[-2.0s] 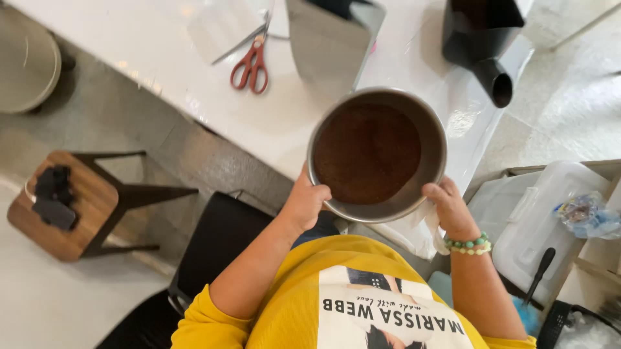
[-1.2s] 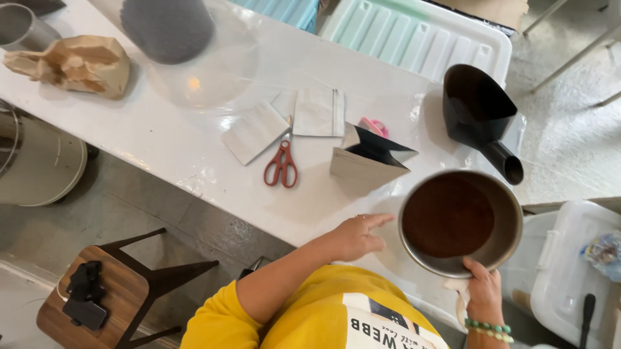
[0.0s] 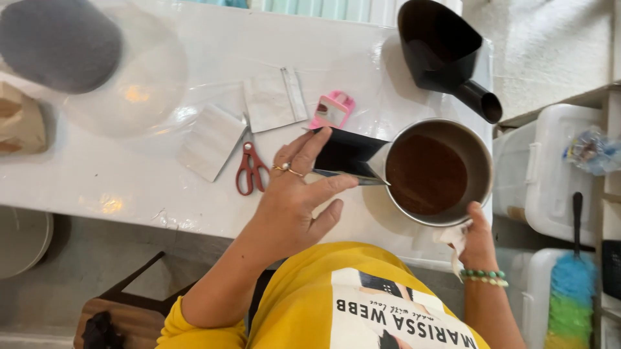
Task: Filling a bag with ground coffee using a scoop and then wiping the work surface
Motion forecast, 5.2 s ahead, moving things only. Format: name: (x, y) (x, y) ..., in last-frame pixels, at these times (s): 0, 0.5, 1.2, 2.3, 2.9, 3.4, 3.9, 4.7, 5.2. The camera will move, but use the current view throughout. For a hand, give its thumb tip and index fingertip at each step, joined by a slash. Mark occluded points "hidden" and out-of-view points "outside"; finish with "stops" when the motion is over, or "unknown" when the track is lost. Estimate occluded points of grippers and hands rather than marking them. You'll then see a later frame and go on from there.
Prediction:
open white foil-lined bag: (347, 157) (348, 159) (349, 158) (362, 152) (316, 163) (335, 172) (338, 172) (373, 173) (360, 174)
crumpled white tissue: (452, 242) (442, 227) stops
left hand: (337, 199)/(353, 182) (331, 177)/(337, 172) (331, 178)/(334, 180) (319, 159)/(328, 164) (309, 170)/(306, 174) (329, 175)/(323, 183) (321, 180)/(320, 183) (319, 171)/(332, 178) (316, 174)/(325, 179)
right hand: (471, 201)/(450, 196) (485, 220)/(484, 198) (476, 223)/(481, 208) (390, 156)/(403, 174) (366, 187)/(370, 196) (382, 192)/(387, 206) (384, 188)/(386, 203) (404, 193)/(399, 206) (493, 221)/(532, 204)

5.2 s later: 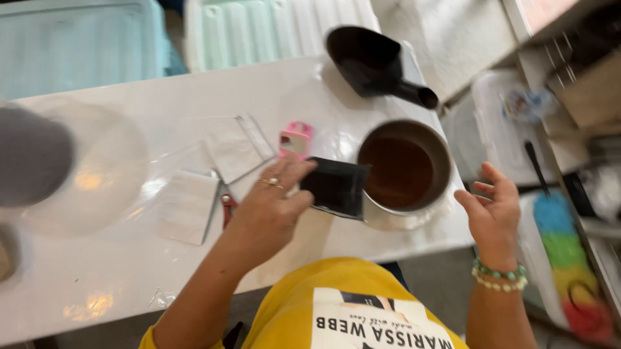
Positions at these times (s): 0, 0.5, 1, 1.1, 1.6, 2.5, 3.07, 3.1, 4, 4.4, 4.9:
stainless steel bowl: (404, 168) (402, 163) (426, 157) (445, 142) (479, 44) (460, 44) (472, 56) (472, 58) (456, 155) (445, 161) (465, 164)
open white foil-lined bag: (334, 188) (328, 186) (343, 187) (349, 183) (374, 160) (369, 164) (375, 166) (376, 165) (357, 189) stops
small pink plastic tool: (295, 141) (295, 141) (295, 141) (295, 141) (295, 141) (295, 141) (295, 141) (295, 141) (295, 146) (270, 142) (279, 102)
left hand: (293, 202)/(302, 204) (293, 193)/(299, 200) (294, 199)/(306, 206) (297, 196)/(312, 203) (342, 156)/(346, 168) (349, 162)/(355, 156) (351, 162)/(354, 164) (351, 164)/(354, 166) (286, 148)/(295, 132) (260, 141)/(254, 125) (319, 62)/(300, 57)
right hand: (460, 192)/(486, 166) (424, 198)/(416, 200) (423, 210)/(417, 211) (439, 203)/(430, 197) (448, 143)/(452, 145) (439, 136)/(442, 123) (455, 139)/(451, 127) (458, 140)/(453, 123) (447, 209)/(443, 208) (434, 210)/(432, 203) (450, 209)/(447, 199)

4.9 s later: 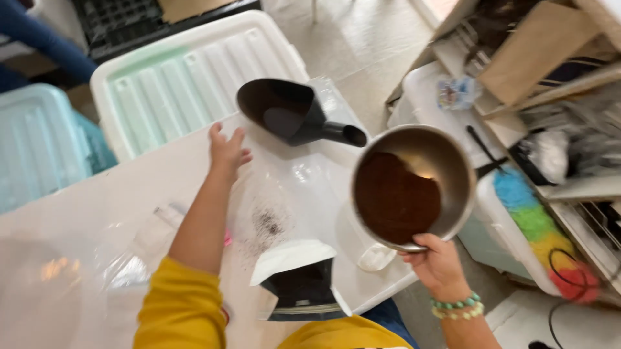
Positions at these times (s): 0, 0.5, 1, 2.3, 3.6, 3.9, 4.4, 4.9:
stainless steel bowl: (413, 188) (429, 180) (433, 133) (397, 105) (390, 134) (374, 141) (363, 143) (359, 148)
black plastic scoop: (288, 112) (289, 113) (306, 138) (292, 146) (320, 165) (316, 167) stops
left hand: (239, 128)/(220, 125) (271, 133)/(266, 123) (278, 148)/(271, 124) (254, 135)/(242, 112) (303, 171)/(288, 141) (300, 170)/(283, 143) (301, 168)/(277, 141) (297, 170)/(275, 142)
right hand: (413, 238)/(408, 227) (429, 236)/(421, 230) (429, 198)/(421, 194) (397, 170)/(397, 152) (391, 186)/(396, 171) (385, 183)/(385, 172) (376, 180)/(378, 171) (374, 180)/(380, 175)

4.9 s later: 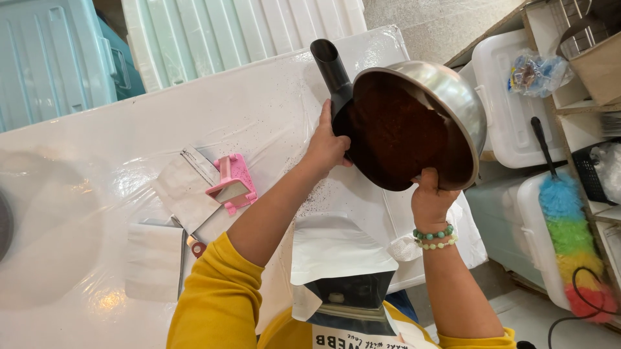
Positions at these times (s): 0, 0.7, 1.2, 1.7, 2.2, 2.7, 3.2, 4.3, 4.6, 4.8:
stainless steel bowl: (419, 126) (406, 132) (410, 129) (404, 130) (459, 59) (433, 71) (425, 75) (385, 80) stops
black plastic scoop: (361, 138) (364, 138) (364, 138) (363, 141) (353, 138) (350, 139) (350, 144) (300, 138) (311, 124) (317, 123)
left hand: (346, 141)/(326, 102) (344, 140)/(326, 100) (344, 141)/(326, 99) (341, 143)/(325, 101) (326, 155)/(311, 105) (316, 97)/(349, 87) (316, 119)/(326, 96) (247, 145)/(247, 103) (255, 140)/(248, 95) (263, 142)/(243, 91)
right hand: (427, 167)/(435, 162) (429, 155)/(469, 152) (431, 153)/(461, 146) (425, 148)/(438, 142) (452, 127)/(460, 107) (443, 122)/(444, 120) (439, 122)/(440, 121) (452, 135)/(459, 123) (373, 177)/(366, 134) (373, 171)/(360, 146)

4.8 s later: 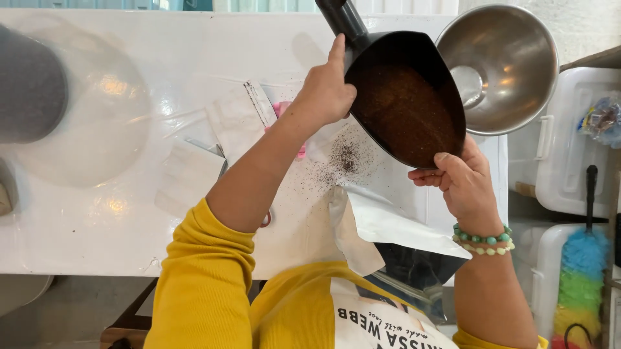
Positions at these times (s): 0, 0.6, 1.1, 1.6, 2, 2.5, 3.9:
black plastic scoop: (403, 93) (418, 113) (421, 148) (419, 152) (419, 145) (429, 143) (580, 132)
left hand: (340, 95)/(337, 37) (329, 94)/(360, 36) (335, 111)/(350, 94) (322, 150)/(331, 137) (322, 162)/(321, 147) (333, 164)/(337, 145) (404, 150)/(415, 144)
right hand: (442, 160)/(434, 132) (463, 176)/(454, 156) (478, 191)/(469, 173) (489, 167)/(478, 138) (545, 152)/(557, 119) (474, 159)/(468, 124) (613, 188)/(581, 127)

